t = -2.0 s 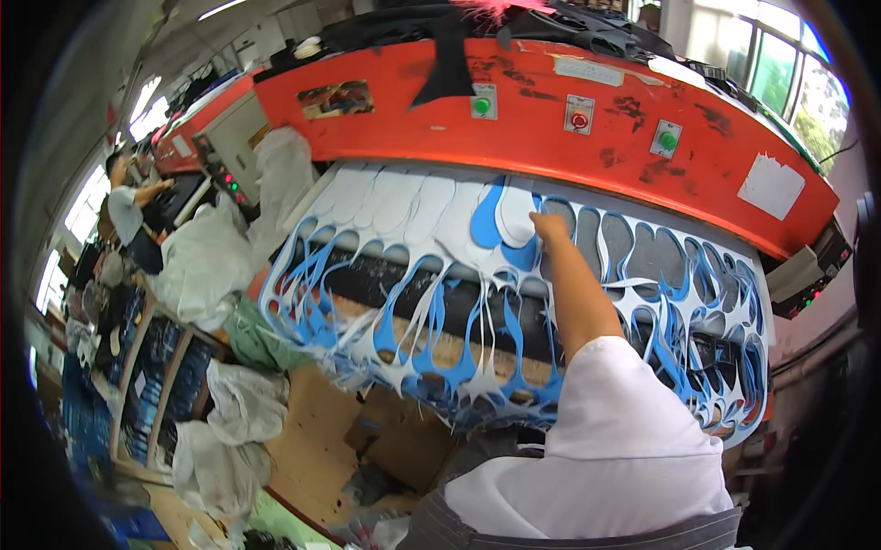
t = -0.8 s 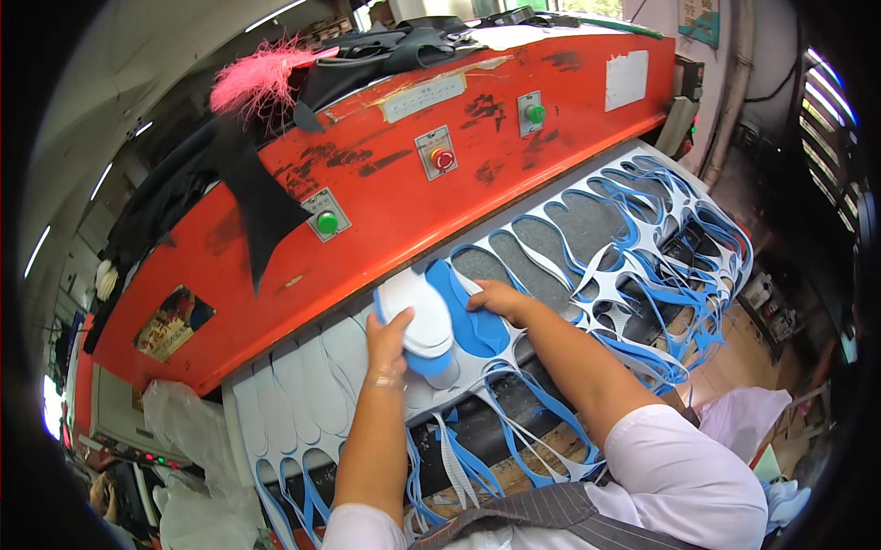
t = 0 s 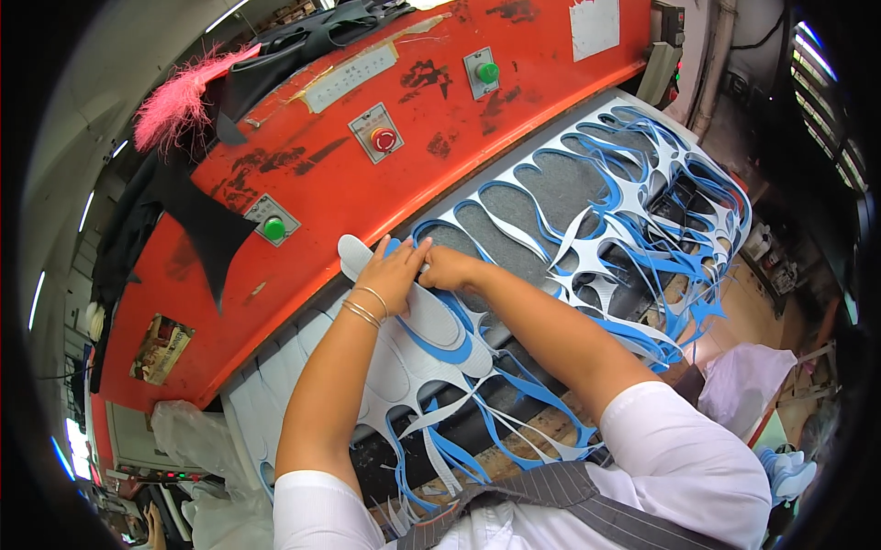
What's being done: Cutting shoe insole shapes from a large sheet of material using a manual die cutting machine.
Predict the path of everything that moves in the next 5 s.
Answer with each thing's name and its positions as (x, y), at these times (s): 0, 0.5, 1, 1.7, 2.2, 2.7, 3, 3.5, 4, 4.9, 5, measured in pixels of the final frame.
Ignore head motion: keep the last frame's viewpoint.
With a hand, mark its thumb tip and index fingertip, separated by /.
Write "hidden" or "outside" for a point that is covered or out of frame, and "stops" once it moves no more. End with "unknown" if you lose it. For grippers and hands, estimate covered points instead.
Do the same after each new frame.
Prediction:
stack of blue and white insoles: (410, 302) (367, 353) (342, 405) (288, 346) (340, 397) (308, 408) (321, 450) (326, 374) (272, 431) (303, 435) (282, 435)
large blue and white material sheet: (489, 337) (499, 325) (474, 343) (476, 344) (485, 345) (472, 358) (458, 364) (458, 377) stops
left hand: (405, 307)/(431, 238) (379, 365)/(374, 359) (337, 432)/(325, 420) (279, 340)/(279, 318) (349, 403)/(358, 401) (318, 420)/(321, 409) (312, 468)/(300, 457) (320, 371)/(322, 353) (284, 454)/(238, 401) (306, 461)/(286, 436) (290, 451)/(275, 431)
right hand: (423, 284)/(415, 272) (483, 279)/(481, 273) (393, 308)/(409, 300) (425, 272)/(410, 291) (372, 324)/(391, 341) (387, 346)/(390, 349) (347, 360)/(361, 329) (351, 352)/(344, 349) (361, 330)/(373, 327) (313, 364)/(330, 365) (317, 380)/(329, 361)

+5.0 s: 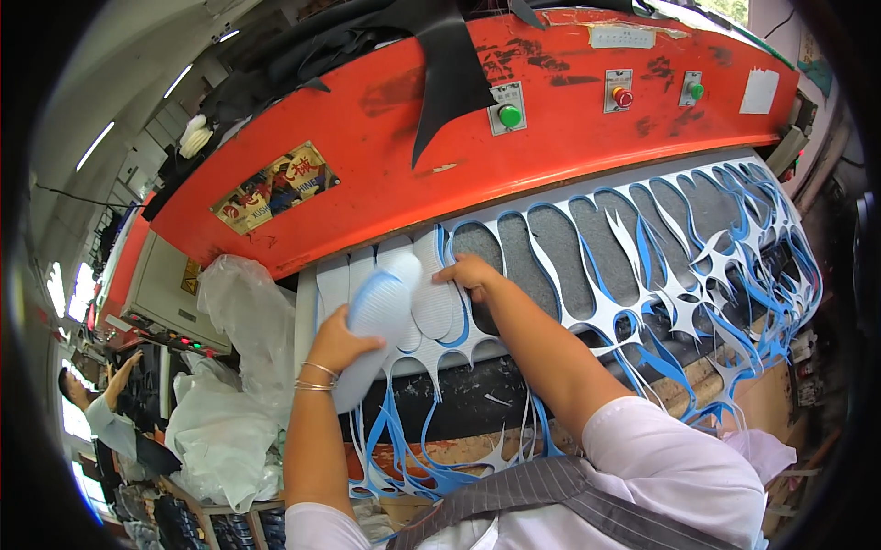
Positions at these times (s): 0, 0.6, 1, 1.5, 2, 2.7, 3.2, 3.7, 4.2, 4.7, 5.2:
stack of blue and white insoles: (374, 323) (409, 297) (294, 305) (406, 299) (282, 316) (330, 335) (227, 394) (356, 305) outside outside (686, 546)
left hand: (379, 344)/(364, 319) (412, 308)/(425, 306) (298, 310)/(292, 285) (389, 283)/(389, 267) (284, 348)/(249, 295) (331, 356)/(348, 352) (251, 437)/(240, 392) (329, 323)/(328, 285) outside outside outside/(671, 548)
right hand: (427, 279)/(436, 268) (442, 259)/(433, 261) (412, 259)/(432, 242) (413, 280)/(400, 276) (397, 275)/(414, 255) (375, 265)/(368, 295) (339, 293)/(344, 289) (353, 301)/(348, 292) (356, 286)/(350, 287) (344, 540)/(334, 531) outside

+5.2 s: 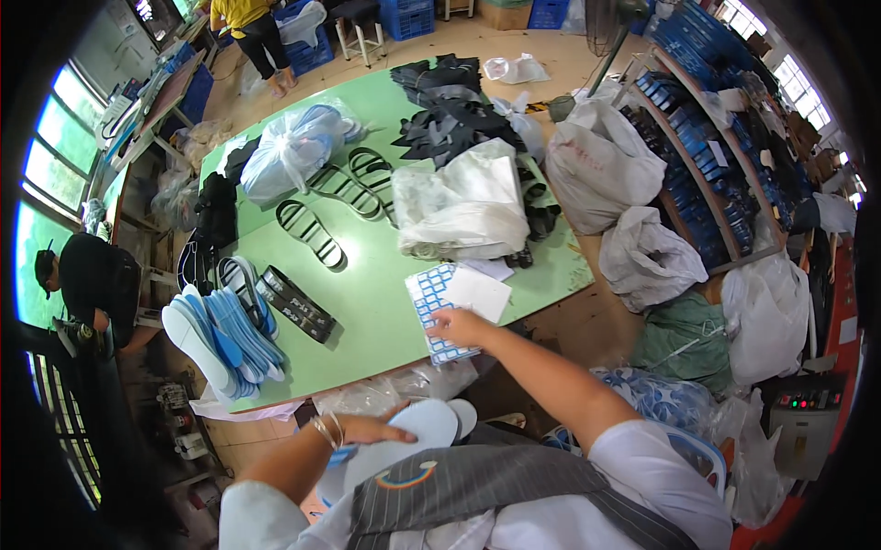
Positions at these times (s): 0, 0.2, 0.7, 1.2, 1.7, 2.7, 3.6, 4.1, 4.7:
stack of blue and white insoles: (402, 443) (386, 449) (368, 436) (399, 328) (441, 443) (226, 451) (234, 364) hidden hidden
large blue and white material sheet: (668, 419) (668, 419) (668, 419) (668, 419) (668, 419) (668, 419) (668, 419) (668, 419) (532, 547)
left hand: (411, 440)/(404, 410) (377, 447)/(362, 419) (346, 439)/(358, 435) (396, 354)/(422, 329) (428, 463)/(457, 410) (210, 450)/(220, 434) (218, 370)/(232, 371) (424, 371)/(431, 349) (644, 528)/(659, 512)
right hand: (425, 330)/(428, 323) (441, 259)/(443, 250) (452, 232)/(453, 232) (416, 316)/(408, 302) (521, 419)/(496, 422) (259, 511)/(251, 488) (307, 489)/(324, 473) outside outside

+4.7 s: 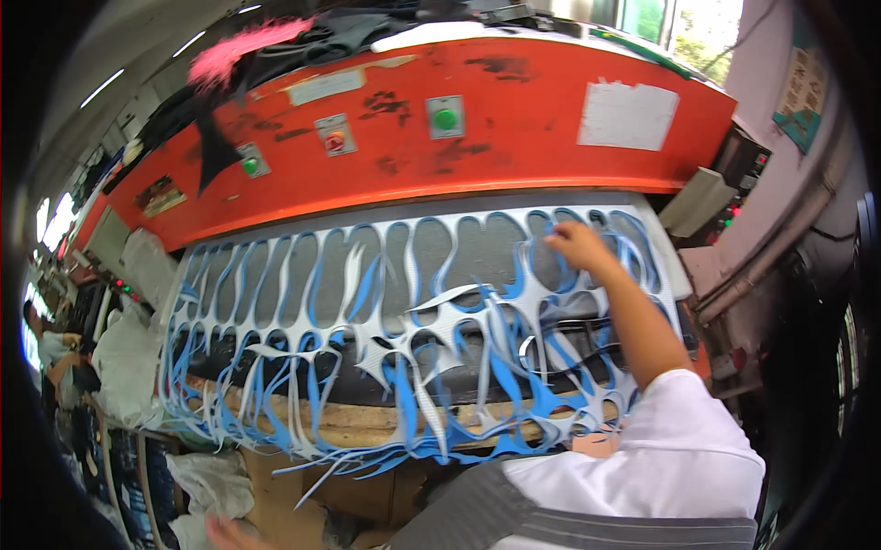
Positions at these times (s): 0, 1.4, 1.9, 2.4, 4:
large blue and white material sheet: (406, 323) (478, 281) (456, 295) (469, 283) (302, 331)
black metal insole cutting die: (567, 344) (567, 344) (567, 344) (567, 344) (517, 373)
left hand: (222, 524)/(213, 518) (290, 252)/(281, 244) (285, 298)/(270, 297) (280, 300)/(262, 295) (204, 391)/(188, 375)
right hand: (542, 242)/(550, 235) (558, 239)/(560, 250) (567, 282)/(582, 267) (562, 283)/(576, 268) (499, 363)/(505, 333)

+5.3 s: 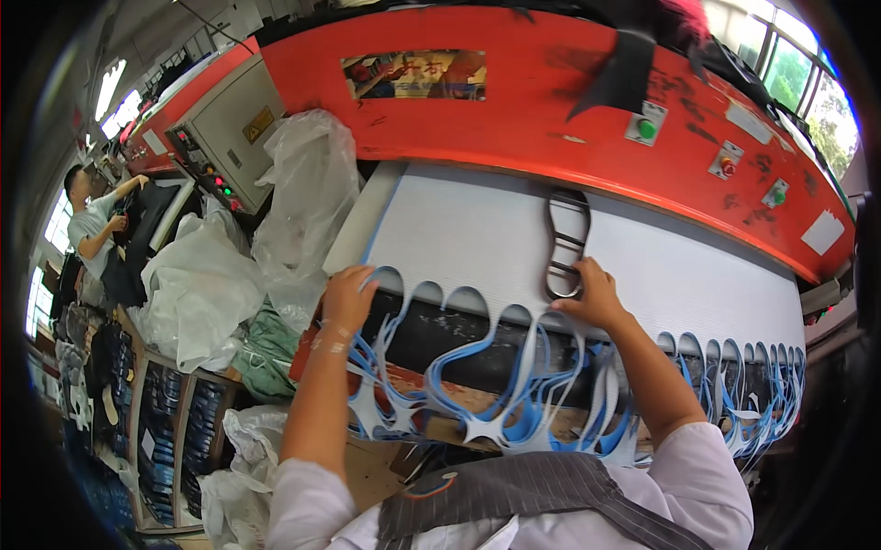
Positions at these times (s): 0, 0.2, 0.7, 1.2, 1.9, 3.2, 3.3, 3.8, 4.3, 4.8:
large blue and white material sheet: (564, 316) (531, 300) (531, 300) (531, 300) (531, 300) (565, 269) (556, 274) (571, 307) stops
black metal insole cutting die: (566, 243) (529, 230) (431, 221) (423, 219) (436, 181) (436, 181) (436, 181) (422, 229) (414, 235) (406, 209)
left hand: (374, 281)/(371, 270) (389, 268)/(386, 256) (386, 273)/(387, 253) (385, 273)/(385, 252) (574, 180)/(576, 175) (557, 339)/(542, 337) (550, 362)/(531, 362) (398, 287)/(399, 281) (392, 300)/(390, 300) (383, 272)/(380, 271)
right hand: (556, 305)/(576, 267) (506, 279)/(530, 251) (411, 282)/(435, 243) (402, 266)/(422, 231) (720, 177)/(733, 165) (683, 138)/(678, 125) (547, 167)/(538, 172) (414, 287)/(411, 280) (403, 302)/(402, 298) (388, 279)/(391, 271)

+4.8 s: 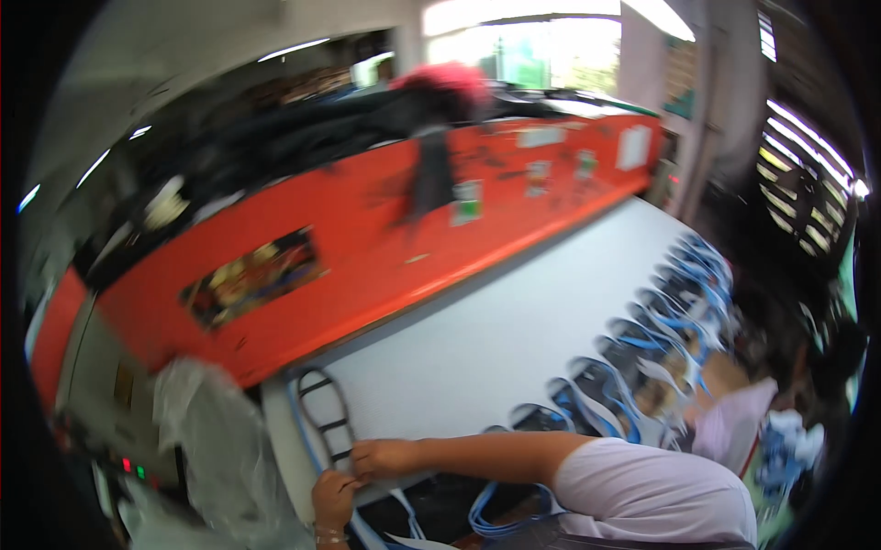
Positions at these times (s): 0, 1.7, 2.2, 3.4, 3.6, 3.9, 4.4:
large blue and white material sheet: (516, 378) (516, 378) (589, 305) (632, 382) stops
black metal insole cutting die: (328, 419) hidden (361, 424) stops
green and yellow hammer: hidden hidden (673, 106) (738, 172) (752, 189) (685, 378) (590, 243)
right hand: (367, 486)/(363, 477) (731, 315)/(726, 318) (710, 192)/(707, 187) unknown

